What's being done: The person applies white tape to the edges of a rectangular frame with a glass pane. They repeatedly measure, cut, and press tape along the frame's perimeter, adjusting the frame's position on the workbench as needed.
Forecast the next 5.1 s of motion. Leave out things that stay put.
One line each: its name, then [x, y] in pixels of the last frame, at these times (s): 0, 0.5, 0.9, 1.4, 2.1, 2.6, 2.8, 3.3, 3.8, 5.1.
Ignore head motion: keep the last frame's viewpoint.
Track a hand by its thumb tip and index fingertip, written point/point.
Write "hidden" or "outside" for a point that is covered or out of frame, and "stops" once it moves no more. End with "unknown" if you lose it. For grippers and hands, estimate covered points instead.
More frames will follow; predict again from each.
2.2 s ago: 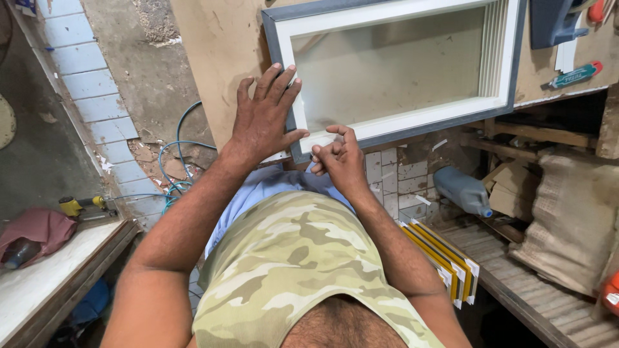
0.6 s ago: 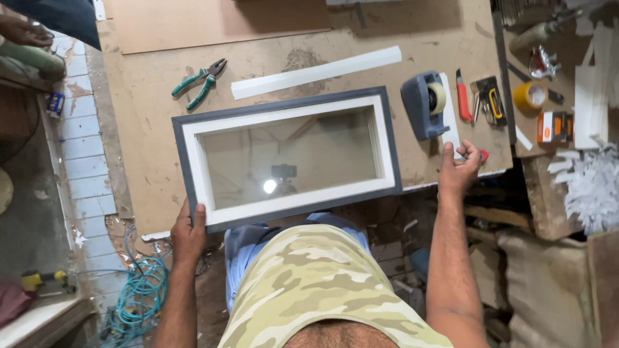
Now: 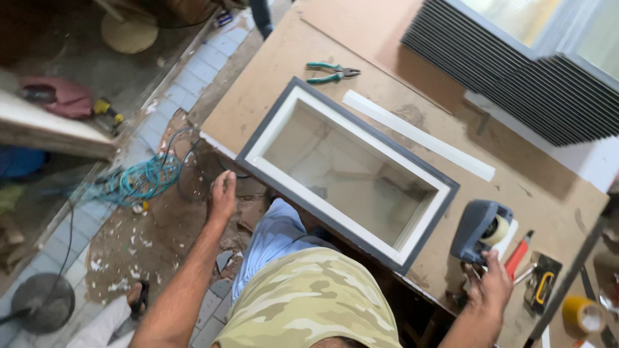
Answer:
piece of clear tape: hidden hidden hidden [295, 154] [275, 104] [282, 99] [283, 103] [281, 102] hidden hidden
left hand: [231, 174]/[228, 170] [227, 173]/[222, 168] [236, 149]/[233, 142] [291, 155]/[291, 149] [271, 106]/[274, 109] [286, 137]/[281, 108] [291, 144]/[282, 109] [289, 145]/[281, 111] [290, 138]/[285, 114] [254, 120]/[251, 100]
right hand: [493, 251]/[482, 254] [475, 274]/[467, 279] [448, 273]/[453, 282] [290, 163]/[298, 151] [280, 105]/[284, 104] [283, 92]/[286, 91] [282, 95]/[285, 92] [278, 97]/[286, 79] [267, 110]/[279, 99] [335, 152]/[348, 155]

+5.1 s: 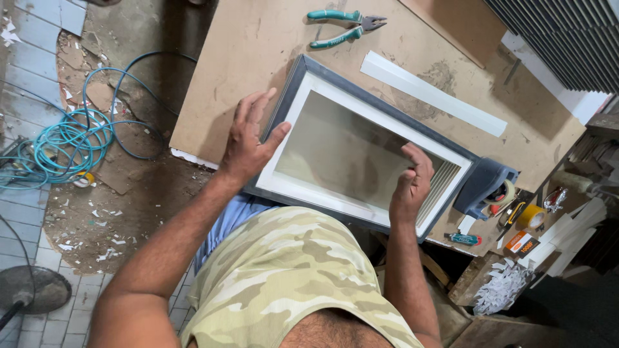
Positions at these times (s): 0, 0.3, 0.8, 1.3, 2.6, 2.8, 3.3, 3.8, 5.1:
stack of grey glazed frames with white borders: [358, 155] [358, 149] [356, 148] [360, 146] [341, 137] [334, 136] [330, 139] stops
left hand: [290, 128]/[273, 90] [284, 137]/[269, 103] [285, 139]/[267, 104] [278, 141]/[263, 112] [272, 136]/[262, 107] [262, 129]/[251, 101] [163, 148]/[162, 128] [94, 163]/[109, 149] [350, 138]/[347, 124]
right hand: [408, 174]/[403, 151] [391, 234]/[346, 205] [400, 251]/[342, 215] [452, 210]/[448, 208] [446, 217]/[423, 203] [452, 212]/[434, 201] [608, 40]/[555, 45] unknown

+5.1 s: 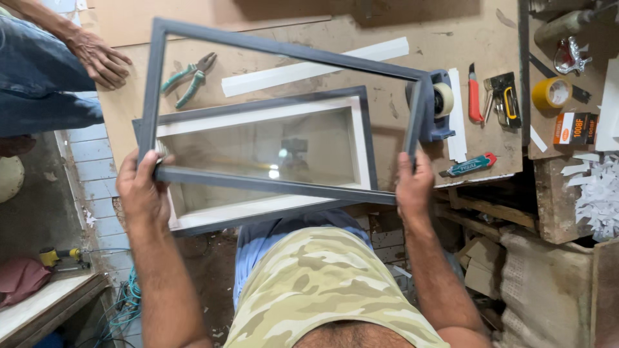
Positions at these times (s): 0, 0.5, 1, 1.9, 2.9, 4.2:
grey frame with glass pane: [285, 114] [250, 158] [257, 163] [236, 152] stops
long white strip: hidden hidden hidden [320, 51] [241, 226] [253, 199]
left hand: [155, 156]/[153, 149] [168, 232]/[134, 222] [178, 246]/[151, 237] [250, 75]/[242, 67] [215, 249]/[209, 245] [145, 240]/[128, 227]
right hand: [403, 156]/[401, 152] [354, 175]/[375, 153] [363, 205]/[376, 185] [375, 256]/[395, 253] [247, 236]/[234, 226] [330, 206]/[336, 185]

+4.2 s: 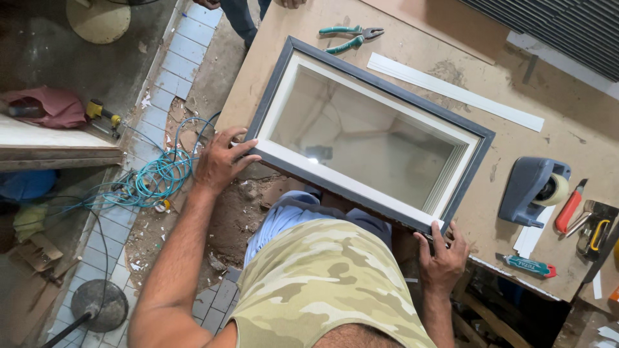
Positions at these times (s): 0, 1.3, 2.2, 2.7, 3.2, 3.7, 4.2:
long white strip: hidden [453, 84] [391, 178] [389, 114] [398, 110] [390, 103] [390, 103]
left hand: [259, 160]/[255, 141] [225, 189]/[208, 175] [368, 174]/[363, 163] [316, 89]/[328, 81] [318, 94]/[314, 71] [301, 91]/[280, 60] [274, 110]/[260, 98]
right hand: [415, 236]/[434, 222] [471, 92]/[476, 87] [407, 193]/[415, 187] [470, 159]/[476, 145] [448, 170]/[476, 156] [497, 185]/[517, 175] [533, 238]/[545, 246]

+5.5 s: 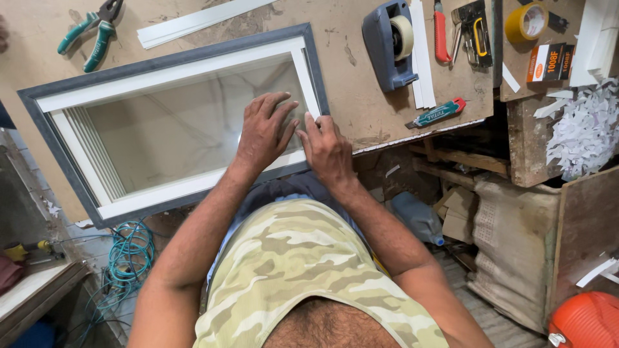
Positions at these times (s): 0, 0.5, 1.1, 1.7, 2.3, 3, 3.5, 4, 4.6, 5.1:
short white strip: [308, 95] [307, 96] [296, 102] stops
piece of clear tape: hidden hidden hidden [389, 90] [344, 149] [311, 155] [310, 150] hidden hidden hidden
left hand: [297, 123]/[295, 103] [299, 131]/[300, 105] [297, 131]/[299, 106] [299, 136]/[301, 106] [299, 149]/[296, 106] [296, 154]/[293, 107] [293, 151]/[291, 105] [290, 152]/[288, 108] [297, 140]/[290, 107] [299, 138]/[292, 112]
right hand: [299, 134]/[309, 113] [374, 87]/[392, 77] [389, 81]/[387, 87] [389, 93]/[387, 99] [352, 134]/[348, 134] [311, 153]/[326, 141] [305, 155]/[319, 140] [381, 94]/[389, 90] [385, 96]/[380, 102] [380, 102]/[382, 106]

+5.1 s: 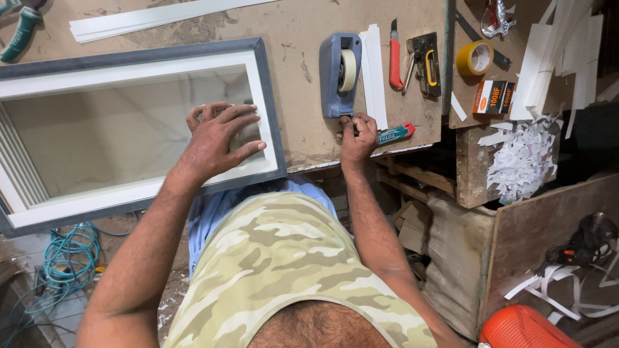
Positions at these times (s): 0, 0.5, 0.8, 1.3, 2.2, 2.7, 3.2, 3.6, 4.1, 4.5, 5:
piece of clear tape: [346, 115] [284, 143] [255, 120] [243, 91] [232, 62] hidden hidden hidden hidden hidden hidden
left hand: [263, 149]/[256, 122] [277, 149]/[272, 136] [251, 123]/[247, 118] [237, 100]/[227, 87] [245, 92]/[218, 70] [242, 96]/[232, 65] [245, 94]/[238, 54] [248, 95]/[235, 52] [244, 97]/[234, 51] [244, 98]/[227, 49] [240, 109]/[211, 67]
right hand: [343, 118]/[346, 121] [277, 159]/[283, 134] [247, 149]/[262, 93] [248, 88]/[249, 89] [232, 58]/[239, 53] [294, 73]/[319, 48] [341, 114]/[345, 115] [347, 121]/[341, 125] [339, 127]/[345, 127] [368, 121]/[391, 109] [371, 118]/[393, 104]

